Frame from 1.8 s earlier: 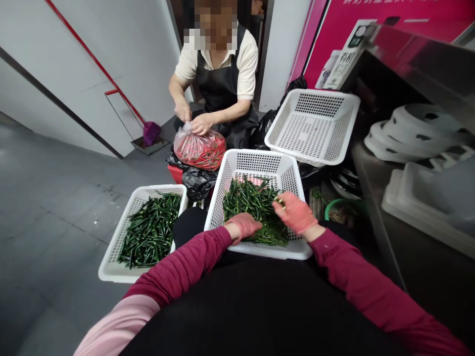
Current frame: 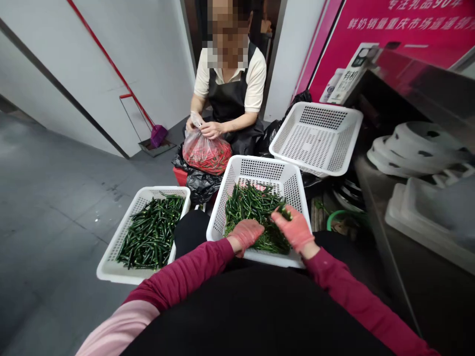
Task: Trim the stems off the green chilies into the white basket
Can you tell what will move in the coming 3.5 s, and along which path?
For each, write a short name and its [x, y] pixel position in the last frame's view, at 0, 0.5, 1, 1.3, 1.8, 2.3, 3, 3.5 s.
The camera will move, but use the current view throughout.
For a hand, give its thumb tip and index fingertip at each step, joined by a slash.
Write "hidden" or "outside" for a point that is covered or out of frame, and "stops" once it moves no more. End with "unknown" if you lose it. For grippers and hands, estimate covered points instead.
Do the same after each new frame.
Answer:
bunch of green chilies: [284, 213] [290, 207] [293, 214] [295, 219] [281, 210] [282, 215] [282, 221] [275, 230]
left hand: [265, 229]/[260, 235] [267, 225]/[260, 237] [261, 245]/[258, 246] [273, 230]/[274, 228] [277, 225]/[268, 238] [258, 240]/[255, 236] [275, 219]/[268, 227] [259, 227]/[253, 232]
right hand: [273, 214]/[277, 214] [282, 210]/[284, 207] unknown

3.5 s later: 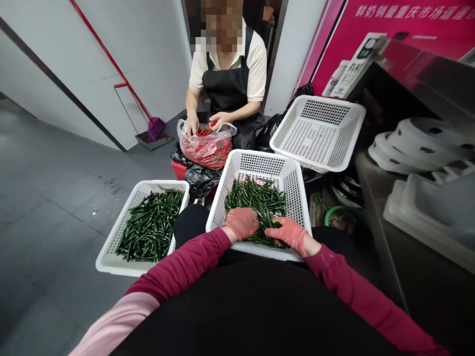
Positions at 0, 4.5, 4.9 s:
right hand: [266, 231]/[272, 230] [265, 186]/[266, 184] unknown

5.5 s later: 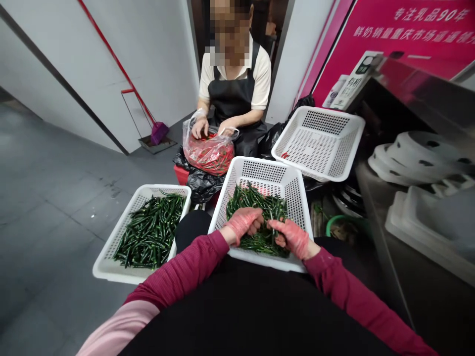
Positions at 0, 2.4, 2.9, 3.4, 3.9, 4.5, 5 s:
bunch of green chilies: [277, 232] [292, 204] [294, 210] [288, 220] [267, 240] [277, 217] [284, 201]
left hand: [261, 217]/[259, 224] [267, 232]/[266, 239] [275, 222]/[277, 230] [267, 226]/[264, 236] [261, 246]/[255, 245] [261, 251]/[254, 247] [262, 228]/[260, 236]
right hand: [268, 224]/[267, 227] [288, 209]/[288, 206] [289, 213]/[284, 212] [279, 219]/[276, 217] [268, 242]/[259, 232] [275, 199]/[275, 197] [278, 204]/[278, 206]

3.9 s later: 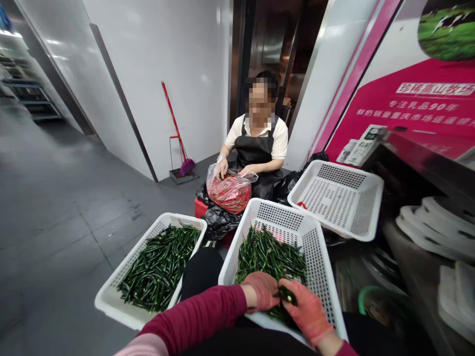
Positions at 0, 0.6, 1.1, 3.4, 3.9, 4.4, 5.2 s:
bunch of green chilies: [286, 295] [298, 267] [305, 249] hidden hidden [299, 258] [296, 257]
left hand: [280, 301]/[272, 299] [279, 307]/[271, 302] [281, 278]/[278, 288] [266, 309]/[264, 315] unknown
right hand: [288, 298]/[277, 282] [295, 246]/[295, 243] [299, 252]/[299, 255] [310, 257]/[308, 254] [291, 240]/[295, 242] [296, 251]/[293, 253] [290, 262]/[289, 262]

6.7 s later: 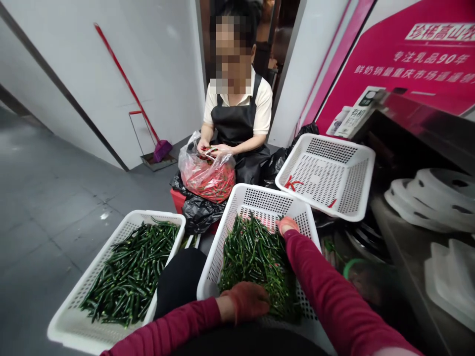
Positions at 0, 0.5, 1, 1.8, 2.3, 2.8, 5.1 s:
bunch of green chilies: hidden hidden [292, 245] [292, 294] hidden hidden hidden

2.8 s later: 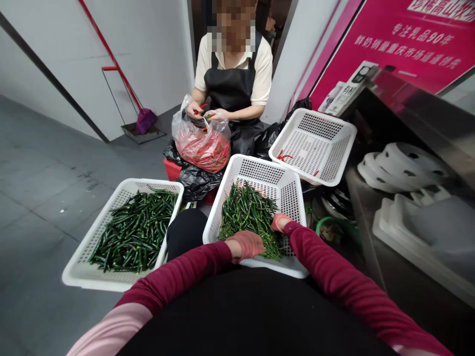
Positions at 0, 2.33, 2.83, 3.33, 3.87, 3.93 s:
bunch of green chilies: hidden hidden hidden [272, 252] [282, 232] [278, 211]
right hand: [265, 219]/[269, 219] [270, 224]/[271, 222] [270, 217]/[267, 211] [269, 259]/[266, 255] [271, 219]/[270, 225] [271, 216]/[270, 218]

